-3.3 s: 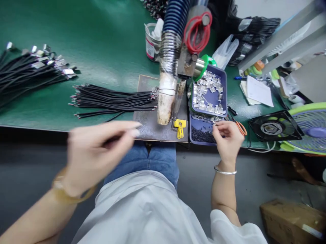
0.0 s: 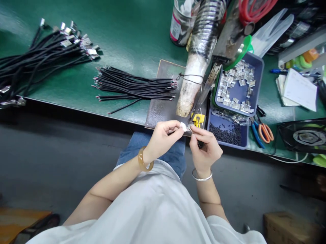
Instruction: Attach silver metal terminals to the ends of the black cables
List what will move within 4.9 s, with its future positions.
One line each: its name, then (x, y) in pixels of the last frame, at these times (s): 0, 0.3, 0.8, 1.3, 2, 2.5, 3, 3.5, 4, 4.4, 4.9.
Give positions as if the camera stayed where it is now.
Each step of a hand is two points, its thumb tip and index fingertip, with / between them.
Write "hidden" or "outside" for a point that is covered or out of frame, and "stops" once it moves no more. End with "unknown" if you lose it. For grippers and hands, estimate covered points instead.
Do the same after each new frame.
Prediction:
black cable: (171, 131) (172, 126) (172, 127) (170, 130) (172, 124) (171, 126) (171, 126) (171, 125) (170, 126) stops
left hand: (187, 129)/(185, 134) (187, 125)/(187, 129) (186, 125)/(188, 130) (186, 129)/(187, 136) (187, 125)/(188, 128) stops
right hand: (192, 136)/(192, 137) (191, 133)/(192, 134) (190, 134)/(190, 137) (192, 132)/(193, 133) stops

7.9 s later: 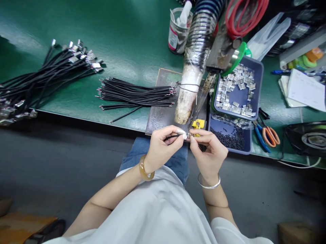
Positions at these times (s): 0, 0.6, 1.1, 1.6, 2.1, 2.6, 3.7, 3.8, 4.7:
black cable: (170, 136) (171, 133) (171, 141) (179, 155) (174, 143) (168, 146) (163, 141) (164, 140) (163, 138)
silver metal terminal: (190, 135) (191, 131) (192, 140) (206, 159) (194, 140) (194, 139) (189, 137) (188, 136) (187, 134)
left hand: (185, 136)/(186, 137) (185, 132)/(188, 134) (188, 140)/(187, 142) (201, 168)/(201, 165) (191, 144)/(192, 146) (186, 144)/(187, 150) (184, 137)/(187, 140) (183, 136)/(187, 140) (184, 132)/(187, 137)
right hand: (192, 138)/(192, 141) (191, 134)/(190, 138) (199, 148)/(197, 150) (225, 126)/(225, 130) (205, 146)/(206, 146) (196, 141)/(191, 145) (194, 140)/(194, 141) (193, 139)/(193, 140) (191, 136)/(191, 138)

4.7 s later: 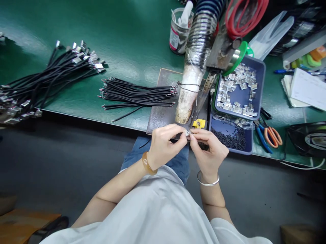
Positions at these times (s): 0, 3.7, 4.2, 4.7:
black cable: hidden hidden (184, 167) (167, 147)
thin silver solder wire: hidden (210, 114) (245, 95) hidden
right hand: (192, 135)/(191, 137) (209, 164)/(205, 156) (249, 126)/(243, 126) unknown

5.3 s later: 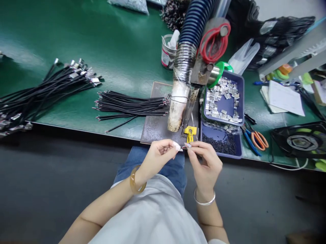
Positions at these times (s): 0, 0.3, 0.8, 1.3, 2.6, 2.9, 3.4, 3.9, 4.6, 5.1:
black cable: (166, 149) (166, 152) (164, 152) (155, 155) (164, 149) (165, 144) (166, 141) (166, 139) (164, 143) (165, 142)
silver metal terminal: (187, 145) (183, 144) (181, 145) (180, 145) (183, 146) (180, 142) (182, 139) stops
left hand: (184, 147)/(179, 153) (189, 151)/(183, 152) (182, 150)/(180, 154) (178, 151)/(180, 154) (179, 149)/(178, 150) (178, 144)/(180, 147) (179, 141)/(179, 143) stops
right hand: (191, 151)/(189, 151) (186, 150)/(184, 149) (185, 152)/(182, 150) (185, 151)/(180, 150) (187, 152)/(187, 152) (183, 151)/(183, 152) (184, 145)/(183, 147) stops

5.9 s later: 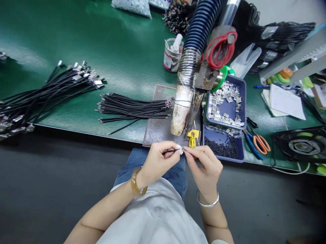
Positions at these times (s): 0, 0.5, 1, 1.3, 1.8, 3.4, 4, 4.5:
black cable: (166, 152) (166, 150) (168, 144) (169, 144) (167, 150) (164, 147) (145, 150) (61, 72)
silver metal terminal: (184, 149) (186, 147) (185, 143) (186, 142) (186, 148) (185, 141) (170, 145) hidden
left hand: (182, 152)/(183, 155) (180, 149)/(185, 151) (181, 144)/(184, 147) (182, 143)/(185, 144) (183, 148)/(183, 152) (179, 142)/(183, 145) (163, 146)/(166, 150) (76, 71)/(72, 65)
right hand: (188, 152)/(185, 149) (207, 156)/(214, 148) (187, 149)/(187, 151) (187, 149)/(187, 151) (189, 152)/(189, 153) (186, 147)/(186, 147) unknown

